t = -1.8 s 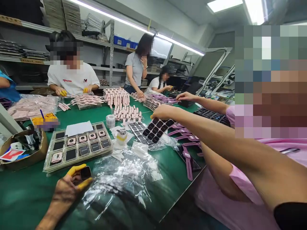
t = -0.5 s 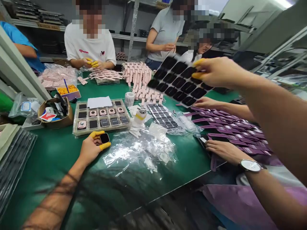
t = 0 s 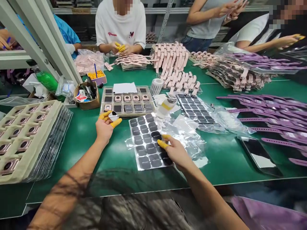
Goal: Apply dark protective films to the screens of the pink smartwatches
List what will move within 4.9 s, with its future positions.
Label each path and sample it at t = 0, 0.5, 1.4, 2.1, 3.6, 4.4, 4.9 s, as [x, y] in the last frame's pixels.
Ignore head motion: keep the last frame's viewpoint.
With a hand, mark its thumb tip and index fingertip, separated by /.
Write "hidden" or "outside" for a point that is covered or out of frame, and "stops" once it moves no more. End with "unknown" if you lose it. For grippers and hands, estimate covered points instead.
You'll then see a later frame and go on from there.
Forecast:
pink smartwatch: [114, 116] [118, 119] [136, 126] [137, 131] [141, 135] [140, 134] [133, 127]
dark protective film: hidden hidden hidden [145, 156] [142, 134] [141, 134] [133, 126]
left hand: [122, 120]/[111, 112] [126, 124]/[115, 115] [143, 135]/[133, 123] [144, 139]/[137, 127] [147, 141]/[142, 129] [147, 141]/[142, 129] [135, 120]/[130, 122]

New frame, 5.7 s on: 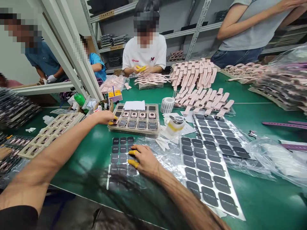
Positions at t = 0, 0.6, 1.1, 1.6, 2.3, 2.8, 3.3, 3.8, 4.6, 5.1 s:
pink smartwatch: [125, 133] [134, 147] [134, 146] [134, 144] [136, 146] [136, 143] [134, 140] [134, 142] [139, 151] [138, 151]
small white wipe: [163, 143] [163, 143] [163, 143] [158, 144] [138, 143] [149, 141] stops
dark protective film: [128, 179] [128, 179] [128, 179] [128, 179] [128, 179] [128, 179] [127, 170] [144, 180] [138, 149] [138, 150]
right hand: [129, 161]/[127, 155] [140, 148]/[137, 147] [139, 149]/[137, 146] [150, 147]/[155, 147] [137, 145]/[136, 144] [139, 158]/[134, 147] [132, 165]/[126, 164] [134, 166]/[139, 171] [137, 145]/[143, 148] [137, 146]/[143, 148]

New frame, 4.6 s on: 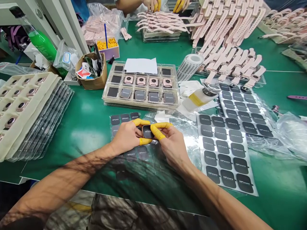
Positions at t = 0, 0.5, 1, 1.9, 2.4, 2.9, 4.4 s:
pink smartwatch: [148, 132] [147, 132] [145, 128] [110, 93] stops
pink smartwatch: [129, 80] [129, 80] [129, 80] [124, 81] [124, 80] [145, 136] [144, 128]
small white wipe: [162, 118] [162, 118] [162, 118] [162, 118] [162, 118] [162, 118] [151, 124]
dark protective film: [148, 132] [147, 132] [145, 128] [110, 93] stops
left hand: [151, 142]/[150, 126] [149, 142]/[149, 126] [153, 135]/[146, 125] [122, 81]/[123, 80] [132, 84]/[134, 85] [153, 137]/[148, 128] [148, 140]/[146, 123]
right hand: [150, 127]/[152, 128] [149, 128]/[152, 128] [160, 121]/[157, 123] [131, 149]/[127, 141] unknown

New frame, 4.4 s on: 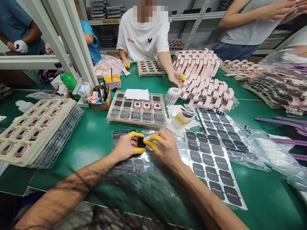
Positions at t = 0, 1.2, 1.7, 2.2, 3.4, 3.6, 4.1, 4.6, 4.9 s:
pink smartwatch: [141, 142] [140, 145] [138, 137] [137, 139] [143, 145] [144, 147] [140, 144] [127, 102] [127, 102]
small white wipe: [147, 139] [141, 143] [157, 133] stops
dark protective film: hidden hidden [140, 164] [146, 169] [143, 147] [144, 147] [140, 144] [127, 102] [127, 102]
right hand: [144, 141]/[143, 141] [141, 141]/[144, 142] [143, 163]/[141, 153] [150, 159]/[153, 163] [143, 146]/[148, 143] [145, 142]/[150, 139] [146, 140]/[145, 140] [134, 157]/[132, 154] [134, 157]/[133, 155]

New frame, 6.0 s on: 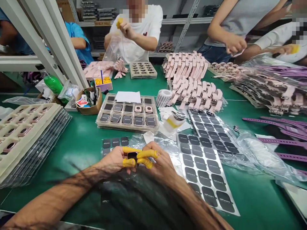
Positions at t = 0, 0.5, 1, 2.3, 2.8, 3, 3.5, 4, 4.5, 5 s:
pink smartwatch: [132, 157] [129, 145] [133, 148] [124, 140] [125, 140] [123, 142] [134, 154] stops
small white wipe: [149, 137] [149, 137] [134, 147] [162, 140] stops
dark protective film: hidden hidden hidden hidden hidden [116, 174] [137, 155] stops
left hand: [140, 165]/[142, 160] [137, 155]/[130, 140] [136, 160]/[135, 145] [132, 147]/[126, 137] [134, 150]/[126, 138] [134, 150]/[125, 139] [138, 164]/[138, 147] stops
right hand: [138, 159]/[137, 160] [148, 139]/[150, 135] [137, 146]/[137, 146] unknown

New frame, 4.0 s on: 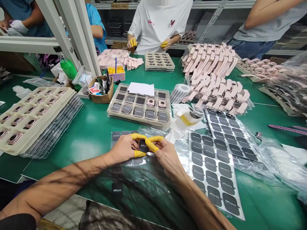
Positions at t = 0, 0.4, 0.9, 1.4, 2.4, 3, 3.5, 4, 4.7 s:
pink smartwatch: [143, 146] [143, 146] [143, 146] [138, 139] [148, 98] [140, 99] stops
pink smartwatch: [151, 102] [151, 102] [151, 102] [151, 102] [151, 102] [139, 128] [137, 136] [141, 135] [144, 138]
small white wipe: [173, 135] [173, 135] [173, 135] [173, 135] [173, 135] [173, 135] [173, 135] [169, 133] [144, 140]
dark protective film: [144, 146] [143, 146] [143, 146] [138, 139] [148, 98] [140, 99] stops
left hand: [147, 156]/[147, 140] [146, 156]/[146, 141] [146, 157]/[146, 141] [143, 135]/[137, 130] [148, 101]/[149, 95] [150, 127]/[144, 125] [148, 138]/[142, 132] [149, 145]/[141, 130] [147, 150]/[147, 134]
right hand: [143, 142]/[147, 142] [144, 142]/[147, 142] [144, 142]/[146, 142] [147, 137]/[146, 135] [135, 147]/[134, 143] [161, 135]/[159, 127] [153, 142]/[152, 147] [170, 134]/[169, 131] [148, 141]/[143, 139]

